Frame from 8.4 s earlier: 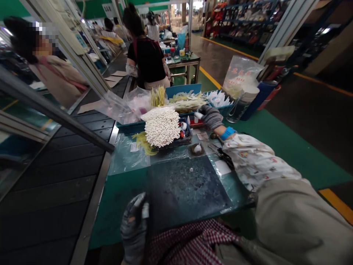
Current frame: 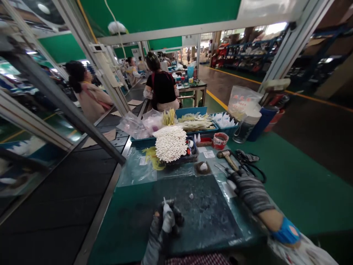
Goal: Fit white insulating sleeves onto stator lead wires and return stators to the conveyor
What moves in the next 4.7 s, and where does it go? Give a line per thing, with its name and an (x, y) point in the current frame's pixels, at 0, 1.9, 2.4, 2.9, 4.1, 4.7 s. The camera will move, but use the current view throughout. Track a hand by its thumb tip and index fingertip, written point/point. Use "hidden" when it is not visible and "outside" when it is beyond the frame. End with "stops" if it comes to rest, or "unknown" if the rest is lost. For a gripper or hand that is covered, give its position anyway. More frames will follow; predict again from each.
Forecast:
white plastic cone nozzle: (166, 209) (183, 211) (181, 211) (183, 214) (179, 215) (181, 218)
thin dark metal hand tool: hidden (195, 216) (192, 234) (198, 229) (208, 193) (188, 213)
left hand: (171, 209)/(173, 202) (189, 215)/(192, 209) (186, 215)/(188, 209) (189, 217)/(188, 210) (185, 215)/(186, 208) (187, 214)/(188, 210)
right hand: (230, 180)/(228, 174) (206, 213)/(193, 200) (200, 221)/(189, 200) (208, 215)/(198, 199) (210, 198)/(204, 192) (197, 215)/(191, 212)

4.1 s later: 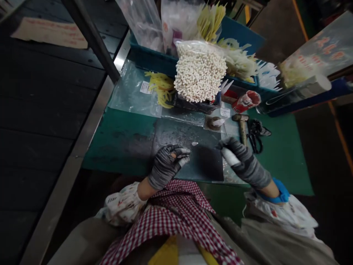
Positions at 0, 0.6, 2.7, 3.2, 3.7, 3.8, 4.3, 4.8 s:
thin dark metal hand tool: (218, 147) (191, 156) hidden (186, 156) (191, 152) (191, 153) (202, 149) (241, 143)
right hand: (220, 152)/(214, 145) (204, 162)/(195, 157) unknown

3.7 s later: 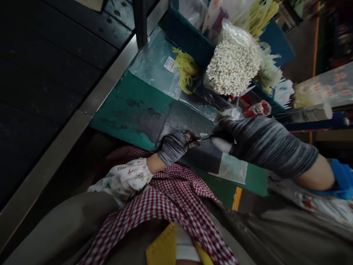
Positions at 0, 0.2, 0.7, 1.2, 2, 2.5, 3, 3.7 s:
white plastic cone nozzle: hidden hidden (189, 140) (191, 141) (248, 134) (247, 95) (253, 94) (264, 91)
thin dark metal hand tool: (205, 138) (205, 138) (222, 135) (241, 145) hidden hidden hidden (257, 140)
left hand: (197, 142)/(195, 138) (197, 142)/(197, 138) (193, 142)/(197, 139) (189, 144)/(193, 136) (195, 141)/(200, 132) (159, 126)/(163, 124) stops
right hand: (211, 138)/(216, 133) (217, 138)/(212, 135) (240, 135)/(228, 133) (241, 134)/(245, 137) (252, 130)/(250, 128) (254, 89)/(255, 92) unknown

